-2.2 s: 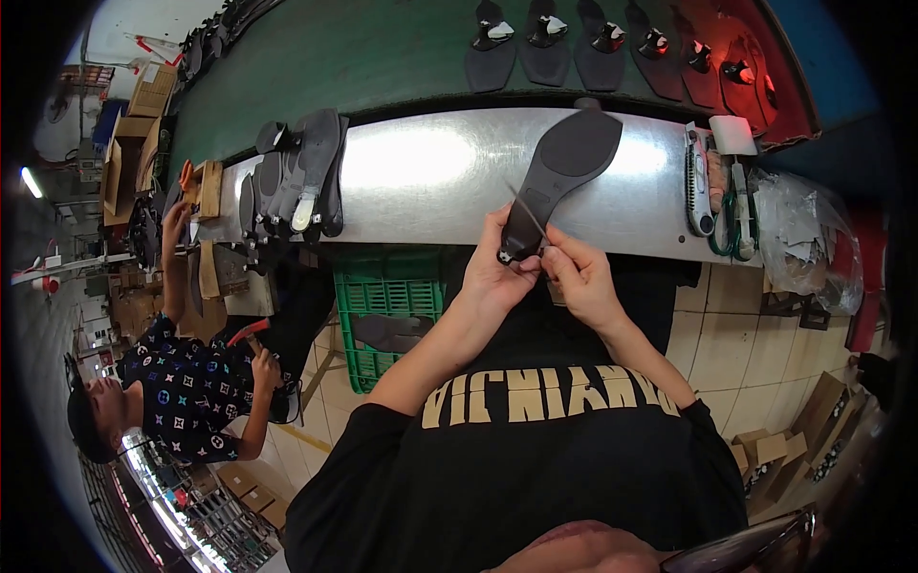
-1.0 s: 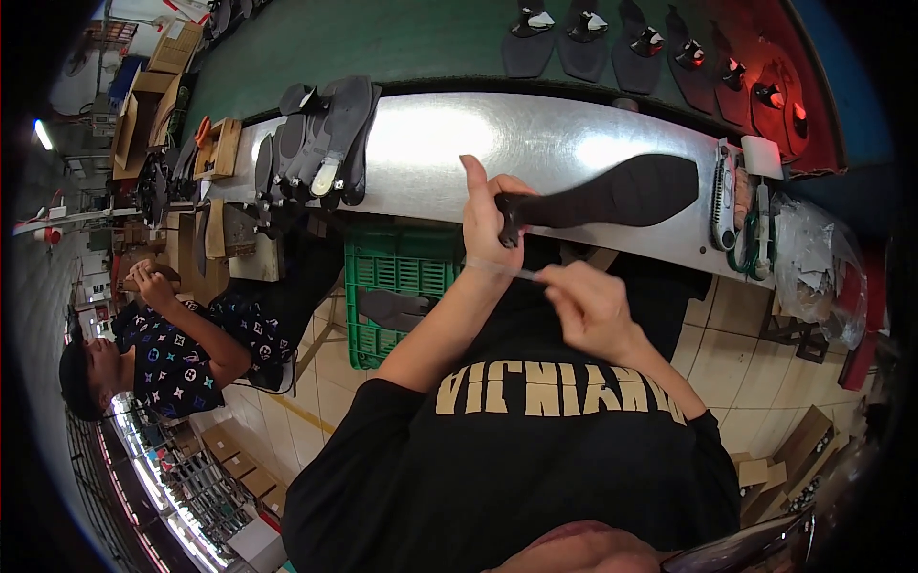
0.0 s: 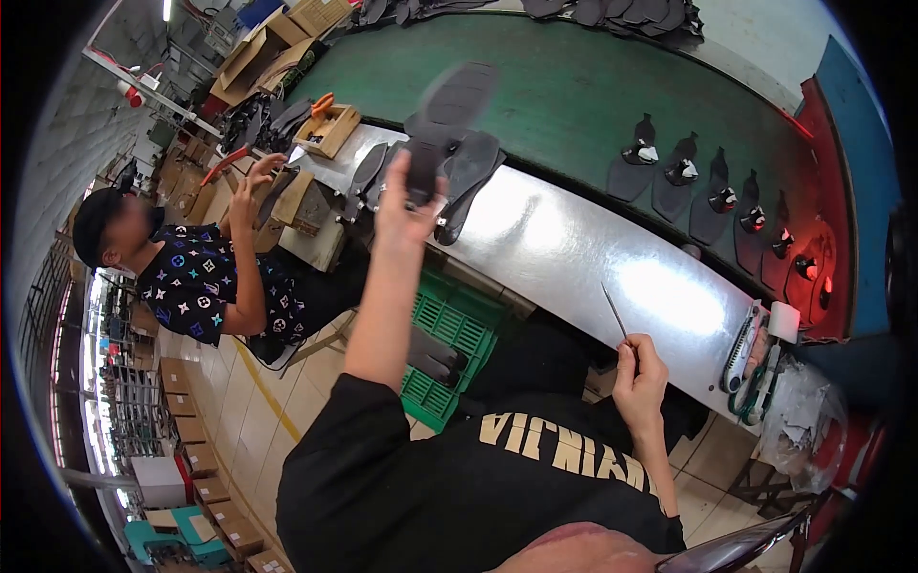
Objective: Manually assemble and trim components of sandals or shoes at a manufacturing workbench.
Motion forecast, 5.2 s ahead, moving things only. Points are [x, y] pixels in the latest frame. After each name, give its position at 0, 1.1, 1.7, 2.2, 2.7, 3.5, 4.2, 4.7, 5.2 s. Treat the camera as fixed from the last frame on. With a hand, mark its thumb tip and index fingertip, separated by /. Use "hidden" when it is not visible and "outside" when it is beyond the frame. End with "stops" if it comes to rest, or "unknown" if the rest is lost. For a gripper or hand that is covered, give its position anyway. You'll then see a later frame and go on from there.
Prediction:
thin metal file with wooden handle: [621, 327] [716, 303] [716, 327] stops
black heeled sandal sole: [442, 129] hidden hidden [421, 153] [421, 153] [421, 153] hidden hidden hidden
black heeled sandal sole: [634, 163] [632, 156] [653, 257] [640, 331] [633, 341] [637, 352] [632, 356] [628, 359] [624, 360]
left hand: [399, 156]/[407, 157] [615, 139]/[614, 131] [622, 221]/[631, 197] [594, 310]/[609, 285] [593, 316]/[607, 290] [589, 328]/[607, 303] [587, 333]/[614, 315] stops
right hand: [627, 348]/[626, 348] [702, 335]/[714, 317] [701, 335]/[709, 315] [633, 369]/[659, 349] [624, 366]/[642, 328] [620, 364]/[638, 325] [615, 359]/[632, 324] [606, 366]/[615, 351] [604, 367]/[615, 356]

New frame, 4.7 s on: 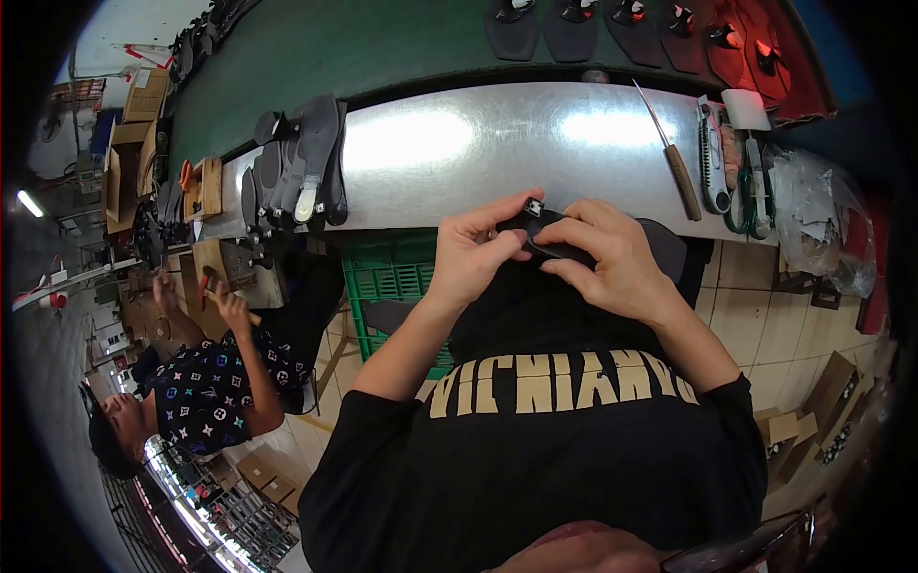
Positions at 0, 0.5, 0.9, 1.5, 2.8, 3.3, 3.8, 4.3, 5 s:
thin metal file with wooden handle: [671, 149] [671, 149] [671, 149] [671, 149] [539, 239] [537, 251] [530, 245] [542, 231] [578, 215]
black heeled sandal sole: [577, 244] [574, 246] [581, 251] [585, 252] [558, 149] [583, 175] [580, 210] [472, 159] [352, 122]
left hand: [519, 235]/[531, 194] [521, 235]/[534, 197] [519, 221]/[545, 213] [540, 235]/[549, 229] [500, 191]/[515, 198] [451, 186]/[514, 203] [407, 204]/[502, 214] [440, 176]/[501, 192] [334, 157]/[354, 148]
right hand: [557, 262]/[556, 243] [556, 264]/[560, 248] [572, 249]/[582, 240] [568, 247]/[581, 242] [554, 254]/[543, 207] [549, 264]/[540, 215] [557, 254]/[542, 247] [556, 246]/[557, 242] [588, 232]/[582, 236]

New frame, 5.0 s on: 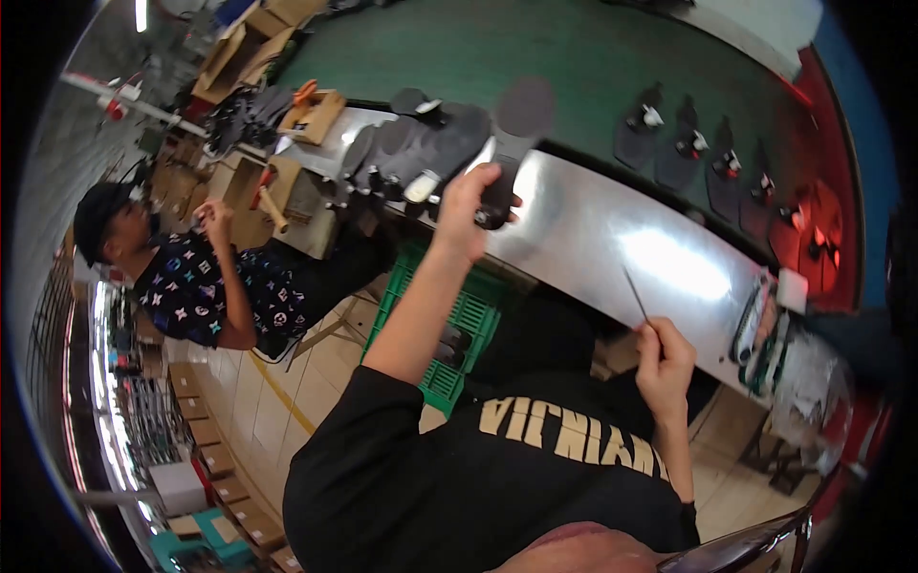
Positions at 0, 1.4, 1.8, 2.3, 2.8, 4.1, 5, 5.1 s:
thin metal file with wooden handle: [643, 314] [714, 309] stops
black heeled sandal sole: [640, 130] [652, 292] [636, 308] [639, 323] [639, 326] [639, 337] [625, 335] [621, 337]
left hand: [483, 165]/[499, 168] [645, 267]/[657, 251] [606, 283]/[617, 255] [606, 297]/[618, 270] [605, 300]/[617, 274] [599, 316]/[631, 296] [597, 307]/[622, 282] [598, 307]/[623, 284]
right hand: [646, 329]/[640, 330] [699, 296]/[702, 256] [644, 340]/[669, 309] [644, 345]/[662, 308] [645, 346]/[658, 308] [646, 348]/[656, 314] [623, 347]/[628, 326] [617, 349]/[627, 327]

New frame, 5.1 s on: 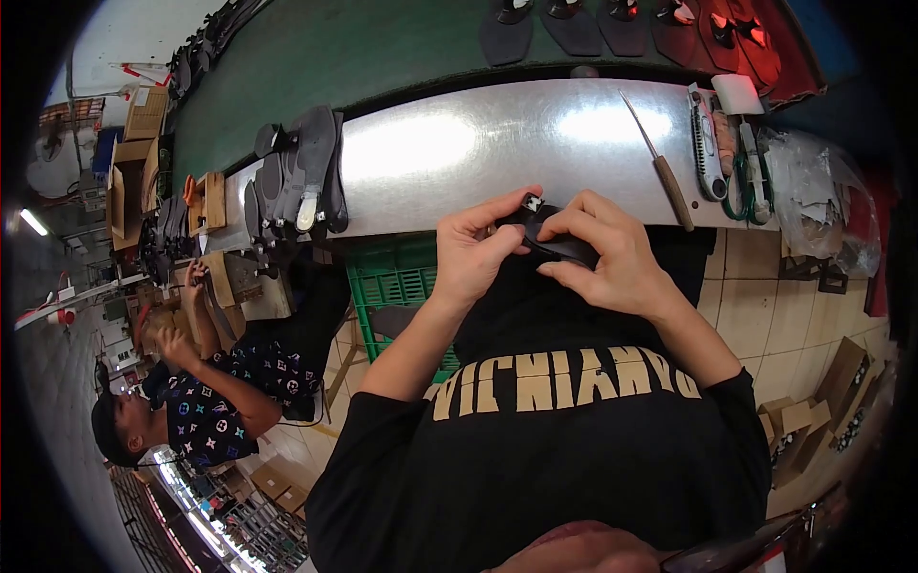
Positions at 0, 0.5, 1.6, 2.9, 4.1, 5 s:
thin metal file with wooden handle: [660, 160] [660, 160] [660, 160] [558, 221] [524, 276] [500, 282]
black heeled sandal sole: [567, 244] [560, 236] [564, 252] [570, 142] [563, 174] [425, 138]
left hand: [517, 231]/[529, 193] [505, 221]/[528, 189] [536, 229]/[542, 226] [499, 173]/[523, 185] [377, 186]/[477, 189] [411, 172]/[476, 181]
right hand: [558, 265]/[554, 238] [548, 263]/[556, 245] [561, 235]/[562, 230] [570, 232]/[559, 191] [556, 272]/[542, 260] [525, 280]/[524, 265]

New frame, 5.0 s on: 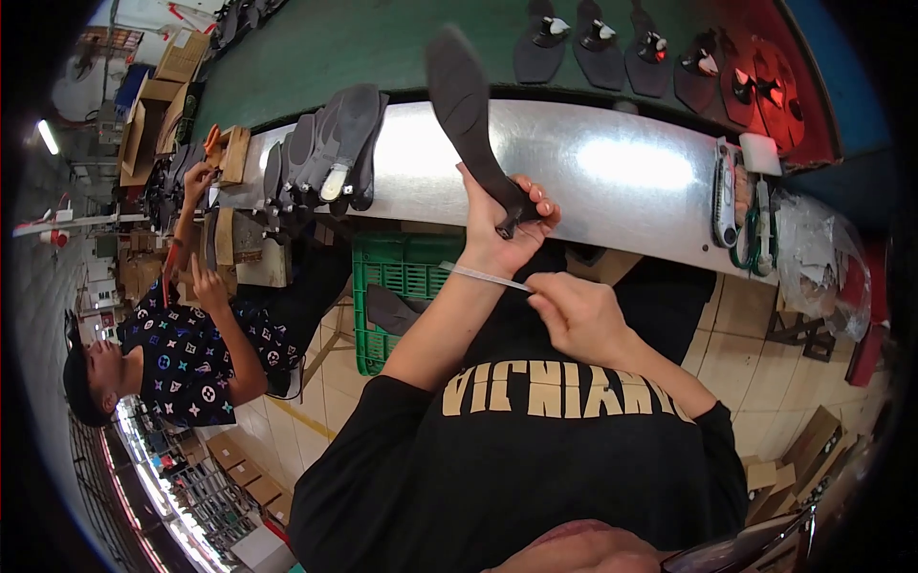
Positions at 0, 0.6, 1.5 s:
thin metal file with wooden handle: [519, 286] [649, 192] [699, 175]
black heeled sandal sole: [541, 43] [541, 43] [559, 88]
left hand: [454, 165]/[516, 187] [234, 141]/[231, 143] [567, 62]/[563, 37]
right hand: [545, 288]/[547, 274] [656, 213]/[653, 200] [689, 201]/[689, 177]

